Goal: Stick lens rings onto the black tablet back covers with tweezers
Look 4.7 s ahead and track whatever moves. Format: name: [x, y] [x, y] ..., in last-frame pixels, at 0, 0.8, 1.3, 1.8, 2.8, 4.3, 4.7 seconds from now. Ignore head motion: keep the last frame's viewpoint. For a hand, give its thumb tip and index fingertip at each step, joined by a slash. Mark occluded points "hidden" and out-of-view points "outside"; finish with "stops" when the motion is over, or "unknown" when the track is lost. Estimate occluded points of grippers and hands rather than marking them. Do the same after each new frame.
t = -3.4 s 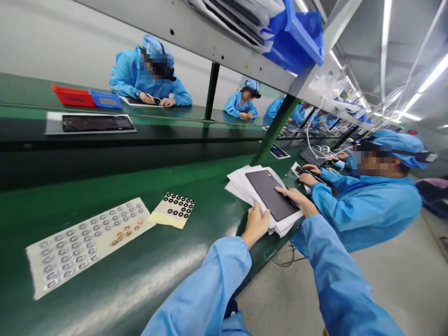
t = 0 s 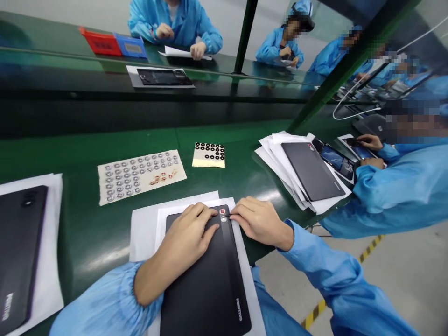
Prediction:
black tweezers: [230, 215] [230, 212] [227, 211] [218, 172] [233, 167] [118, 171] [195, 186]
small yellow sheet of black rings: [209, 155] [209, 155] [209, 155] [211, 151] [221, 170] [216, 169] [216, 169]
left hand: [217, 223]/[218, 215] [219, 211]/[221, 211] [220, 211]/[222, 211] [167, 173]/[170, 177] [225, 175]/[220, 172] [131, 188]/[134, 180] [139, 190]/[141, 173]
right hand: [234, 217]/[235, 216] [235, 213]/[233, 210] [235, 217]/[231, 210] [226, 167]/[223, 167] [228, 163]/[228, 168] [131, 182]/[132, 177] [182, 194]/[186, 194]

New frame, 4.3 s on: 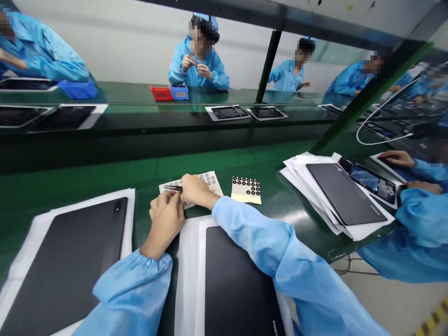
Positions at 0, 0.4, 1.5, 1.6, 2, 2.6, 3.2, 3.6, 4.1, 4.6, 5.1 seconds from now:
black tablet back cover with white liner: [238, 289] [238, 289] [238, 289] [238, 289] [238, 289] [238, 289] [238, 289] [238, 289] [238, 289] [237, 273] [219, 299]
black tweezers: [174, 189] [233, 203] [275, 220] [276, 215] [269, 212] [271, 210] [271, 210] [274, 211] [273, 211] [278, 207] [257, 241]
left hand: [182, 203]/[182, 196] [190, 205]/[191, 190] [227, 221]/[224, 224] [226, 220]/[224, 223] [226, 217]/[224, 218] [226, 217]/[223, 216] [228, 218]/[226, 216] [227, 217]/[226, 215] [227, 218]/[226, 217] [223, 221]/[219, 217] [211, 261]/[209, 256]
right hand: [182, 198]/[183, 194] [223, 209]/[226, 210] [266, 221]/[260, 216] [265, 215]/[263, 215] [255, 220]/[256, 222] [257, 216]/[262, 223] [257, 218]/[258, 223] [261, 212]/[266, 226] [258, 218]/[259, 222] [261, 213]/[261, 221] [251, 246]/[247, 231]

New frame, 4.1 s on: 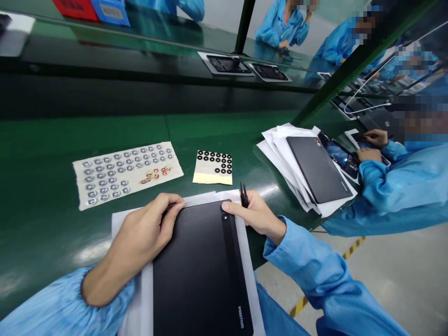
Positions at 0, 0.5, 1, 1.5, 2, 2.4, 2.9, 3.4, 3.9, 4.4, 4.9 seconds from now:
black tablet back cover with white liner: [199, 273] [196, 270] [177, 294] [174, 294] [176, 292] [175, 289] [174, 285] [174, 286] [175, 288] [172, 292] [173, 291]
black tweezers: [244, 196] [250, 192] [221, 233] [223, 223] [223, 232] [216, 251] [208, 251] [207, 253] [238, 202] [229, 210] [226, 211]
left hand: [182, 208]/[181, 206] [170, 216]/[172, 206] [154, 269]/[159, 254] [154, 269]/[159, 254] [154, 268]/[159, 257] [154, 270]/[156, 258] [151, 270]/[153, 259] unknown
right hand: [224, 206]/[226, 210] [228, 201]/[228, 208] [214, 240]/[210, 221] [211, 234]/[215, 227] [217, 227]/[211, 223] [214, 238]/[208, 222] [210, 239]/[207, 223] [204, 236]/[205, 219] [223, 203]/[224, 207] [206, 222]/[220, 227] [204, 218]/[219, 228]

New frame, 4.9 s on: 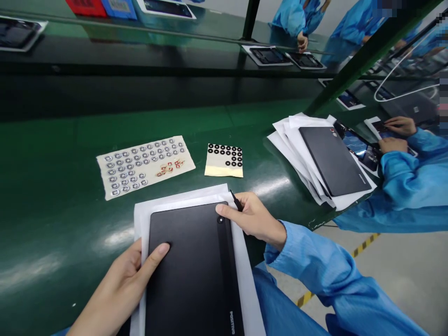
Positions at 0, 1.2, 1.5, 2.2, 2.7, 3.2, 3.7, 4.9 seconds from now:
black tablet back cover with white liner: [192, 273] [9, 309] outside stops
black tweezers: [237, 202] [246, 215] [240, 227] [240, 216] [238, 215] [239, 216] hidden [241, 228]
right hand: [217, 208]/[230, 218] [242, 219]/[235, 215] [242, 230]/[241, 223] [241, 221]/[241, 215] [244, 220]/[241, 214] [245, 225]/[240, 215] [247, 179]/[241, 179] [241, 232]/[234, 225]

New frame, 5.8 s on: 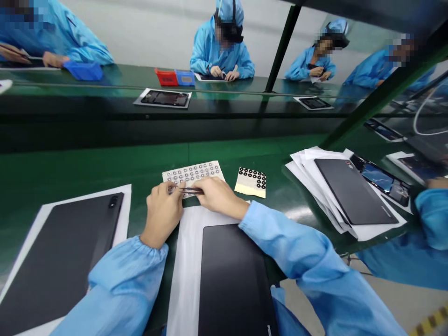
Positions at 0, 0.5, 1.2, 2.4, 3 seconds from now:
black tweezers: [188, 190] [181, 189] [260, 248] [274, 244] [276, 236]
left hand: [181, 194]/[184, 185] [180, 194]/[183, 189] [222, 225]/[223, 215] [225, 228]/[224, 214] [207, 217]/[200, 209]
right hand: [201, 193]/[193, 196] [197, 190]/[190, 190] [261, 238]/[251, 226] [268, 233]/[261, 218] [269, 234]/[262, 225]

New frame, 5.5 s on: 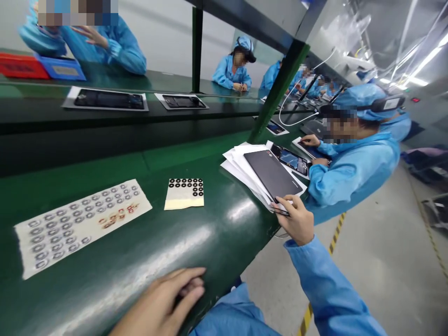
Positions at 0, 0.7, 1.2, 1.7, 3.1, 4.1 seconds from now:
black tablet back cover with white liner: [272, 175] [274, 168] [188, 305] outside stops
black tweezers: [280, 211] [276, 198] [263, 232] [196, 256] [190, 249] hidden
left hand: [212, 287]/[217, 272] [274, 166]/[276, 176] [166, 330]/[171, 305] unknown
right hand: [275, 207]/[276, 198] [281, 193]/[277, 181] [253, 240]/[246, 220] [199, 261]/[200, 253] [200, 251]/[194, 248] [203, 206]/[201, 208]

